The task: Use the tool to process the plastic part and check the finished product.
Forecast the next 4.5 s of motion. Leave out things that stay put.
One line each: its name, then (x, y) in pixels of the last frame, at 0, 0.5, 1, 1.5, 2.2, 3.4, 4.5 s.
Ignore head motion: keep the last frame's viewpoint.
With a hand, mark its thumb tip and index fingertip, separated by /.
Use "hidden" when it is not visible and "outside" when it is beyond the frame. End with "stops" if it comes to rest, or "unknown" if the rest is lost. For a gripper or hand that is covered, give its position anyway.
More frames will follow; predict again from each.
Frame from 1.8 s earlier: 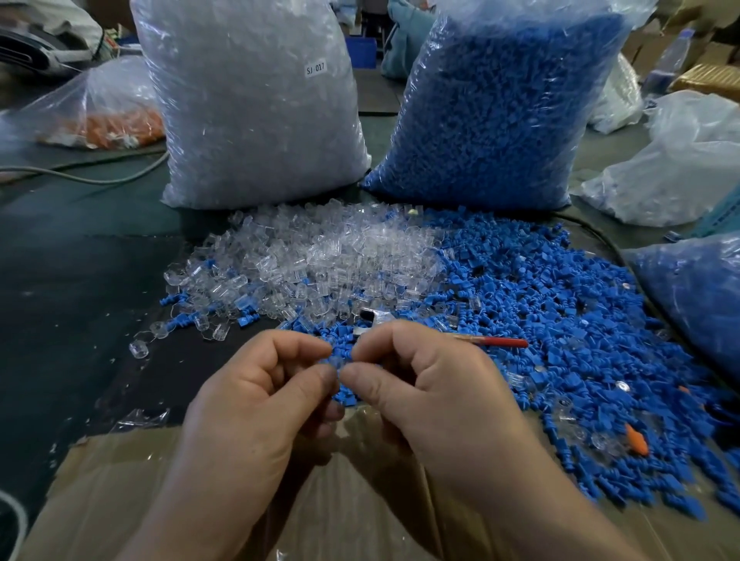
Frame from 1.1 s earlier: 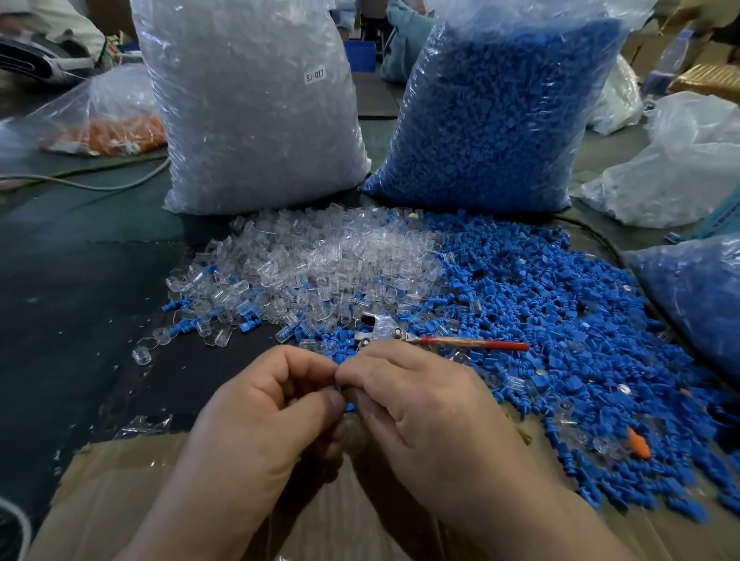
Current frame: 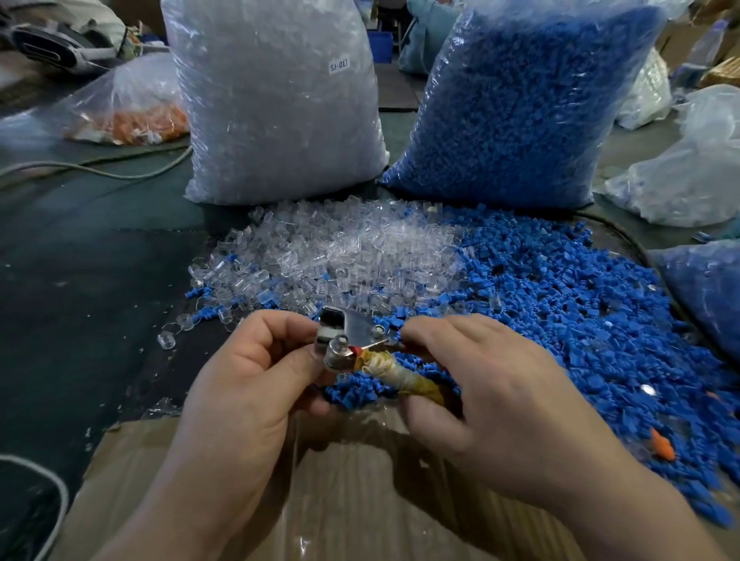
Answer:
pliers with red and yellow handles: (387, 361) (398, 365) (421, 338) (443, 331) stops
blue and clear plastic part: (323, 347) (330, 346) (327, 363) (365, 372) (379, 485) (386, 507) (386, 507)
left hand: (326, 353)/(328, 335) (323, 365)/(334, 344) (318, 361)/(325, 349) (365, 375)/(371, 360) (390, 490)/(375, 455) (317, 361)/(320, 357) (331, 364)/(335, 356)
right hand: (407, 401)/(398, 348) (396, 402)/(391, 352) (415, 370)/(436, 321) (371, 382)/(383, 388) (396, 399)/(422, 424) (375, 345)/(374, 345) (386, 346)/(377, 334)

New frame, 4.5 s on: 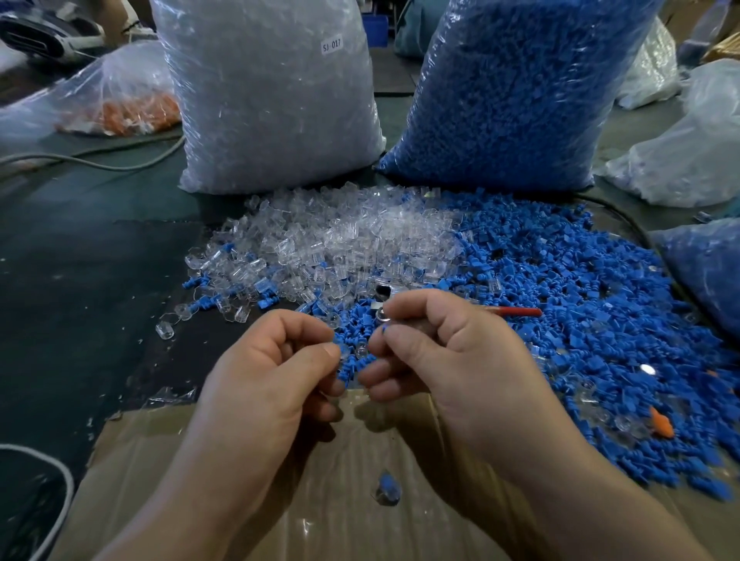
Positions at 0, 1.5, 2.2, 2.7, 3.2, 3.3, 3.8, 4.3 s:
pliers with red and yellow handles: (486, 310) (420, 324) (395, 344) (392, 348) (404, 345) (407, 329) (400, 308) (411, 301)
blue and clear plastic part: (340, 350) (337, 342) (324, 328) (322, 331) (315, 327) (308, 325) (370, 352) (371, 343)
left hand: (333, 349)/(337, 341) (337, 356)/(341, 341) (322, 347)/(323, 320) (317, 342)/(321, 321) (307, 330)/(316, 315) (303, 332)/(308, 319) (358, 356)/(365, 353) (360, 341)/(374, 342)
right hand: (387, 330)/(378, 317) (420, 343)/(435, 297) (408, 372)/(399, 318) (385, 378)/(394, 351) (396, 368)/(408, 331) (402, 354)/(417, 310) (387, 353)/(401, 322) (390, 342)/(392, 355)

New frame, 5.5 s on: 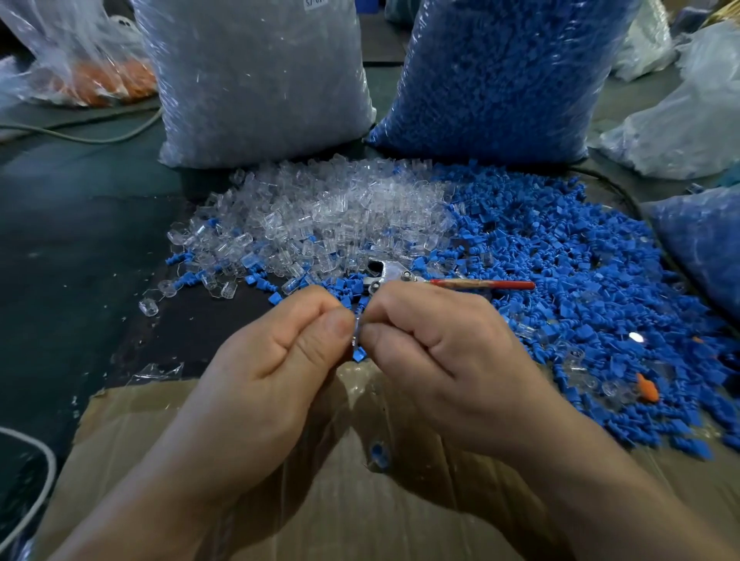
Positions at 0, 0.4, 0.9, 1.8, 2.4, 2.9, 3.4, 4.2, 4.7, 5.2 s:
pliers with red and yellow handles: (410, 276) (410, 276) (410, 276) (410, 276) (404, 295) (408, 262) (376, 309) (383, 318) stops
blue and clear plastic part: (356, 326) (359, 329) (359, 332) (349, 328) (320, 317) (323, 296) (305, 289) (321, 299) (315, 294) (315, 292)
left hand: (349, 320)/(351, 356) (353, 317)/(351, 352) (349, 314)/(352, 349) (357, 327)/(360, 310) (311, 338)/(326, 312) (319, 306)/(321, 281) (296, 299)/(298, 275) (309, 305)/(323, 285) (300, 303)/(317, 277) (308, 297)/(316, 275)
right hand: (360, 323)/(378, 351) (359, 325)/(377, 349) (357, 329)/(376, 355) (362, 344)/(369, 346) (407, 318)/(420, 264) (425, 302)/(421, 257) (407, 339)/(381, 288) (387, 348)/(381, 308) (372, 341)/(396, 332) (375, 340)/(397, 333)

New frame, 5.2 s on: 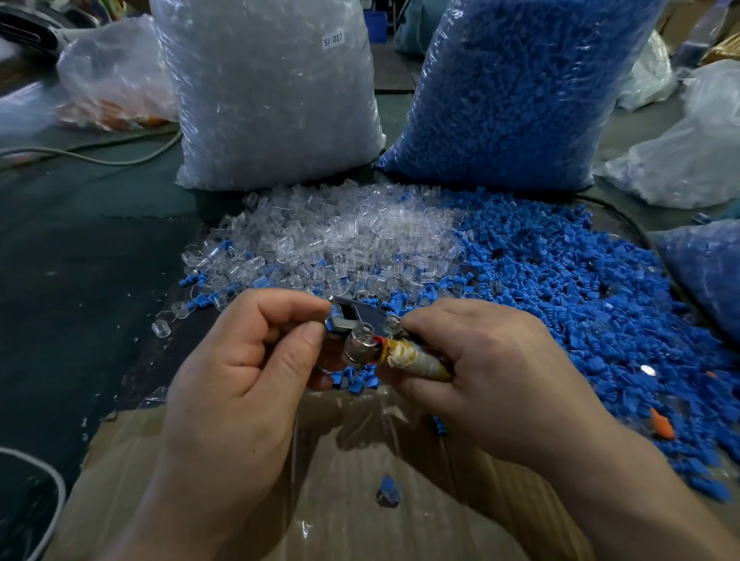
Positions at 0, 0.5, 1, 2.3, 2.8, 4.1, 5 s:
pliers with red and yellow handles: (400, 349) (399, 345) (419, 339) stops
blue and clear plastic part: (330, 323) (327, 334) (362, 352) (360, 355) (376, 370) (363, 398) (370, 492)
left hand: (323, 328)/(331, 306) (309, 333)/(325, 318) (362, 351)/(368, 339) (370, 320)/(366, 375) (369, 333)/(352, 387) (371, 411)/(371, 385) (363, 478)/(378, 458)
right hand: (387, 370)/(408, 363) (388, 376)/(406, 315) (365, 358)/(379, 359) (365, 341)/(388, 374) (374, 355)/(383, 398) (448, 289)/(445, 346) (524, 481)/(542, 503)

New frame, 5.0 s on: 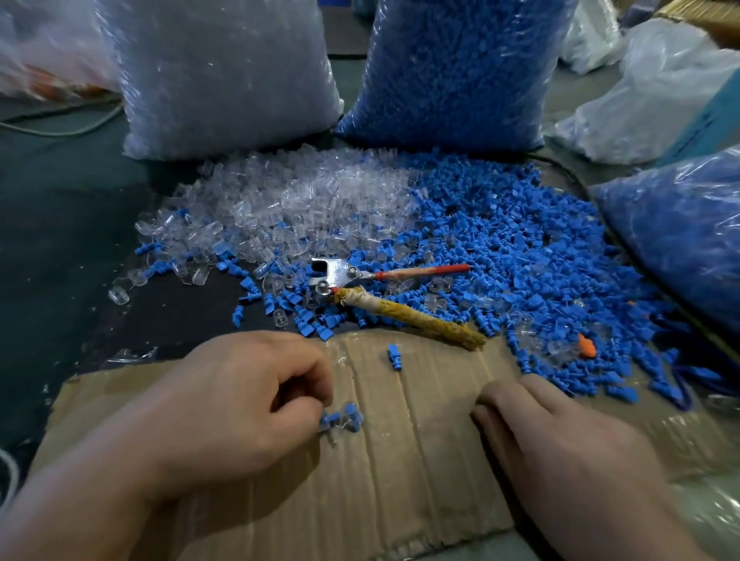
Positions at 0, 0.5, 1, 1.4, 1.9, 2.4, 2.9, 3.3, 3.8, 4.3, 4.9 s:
pliers with red and yellow handles: (382, 289) (382, 289) (382, 289) (382, 289) (382, 289) (382, 289) (382, 289) (366, 289) (376, 256) (363, 292) (377, 281)
small blue plastic part: (394, 357) (394, 357) (378, 338) (366, 323) (350, 304) (330, 297) (326, 308) (314, 306) (303, 295) (287, 283) (285, 296)
left hand: (321, 407)/(337, 392) (412, 402)/(389, 333) (368, 344)/(368, 312) (341, 333)/(340, 292) (324, 319)/(322, 276) (330, 311)/(326, 300) (326, 321)/(332, 308) (308, 317)/(313, 302) (294, 304)/(301, 287) (277, 296)/(283, 271) (274, 298)/(276, 278)
right hand: (467, 401)/(484, 419) (407, 313)/(412, 309) (359, 329)/(374, 308) (385, 347)/(375, 338) (360, 287)/(333, 286) (338, 282)/(325, 287) (333, 289)/(317, 288) (376, 319)/(389, 265) (393, 292)/(390, 248) (393, 323)/(365, 270) (380, 308)/(393, 264)

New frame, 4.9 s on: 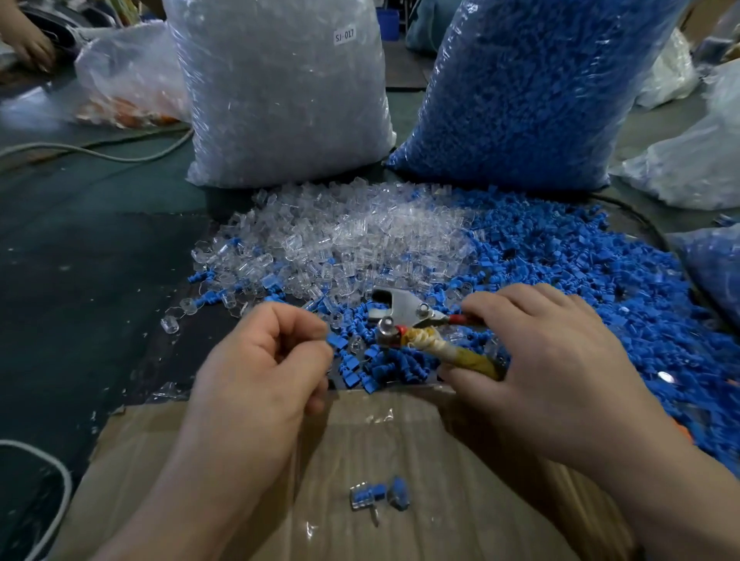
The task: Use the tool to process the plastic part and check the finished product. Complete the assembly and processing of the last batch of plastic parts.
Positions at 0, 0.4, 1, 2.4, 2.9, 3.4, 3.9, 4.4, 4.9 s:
pliers with red and yellow handles: (434, 332) (419, 315) (450, 320) stops
small blue plastic part: (335, 341) (374, 370) (388, 364) (358, 475) stops
small blue plastic part: hidden hidden hidden hidden (362, 360) (359, 352) (355, 342) (359, 337) (363, 338)
left hand: (325, 343)/(331, 326) (371, 371)/(376, 345) (393, 339)/(384, 391) (337, 371)/(337, 369) (360, 370)/(365, 358) (359, 360)/(366, 349) (357, 352)/(362, 332) (364, 359)/(374, 345) (368, 360)/(383, 343)
right hand: (440, 367)/(451, 313) (408, 358)/(425, 336) (394, 369)/(408, 393) (389, 375)/(374, 359) (351, 379)/(371, 368) (375, 368)/(381, 364) (391, 371)/(383, 363) (403, 371)/(393, 368) (390, 334)/(381, 339)

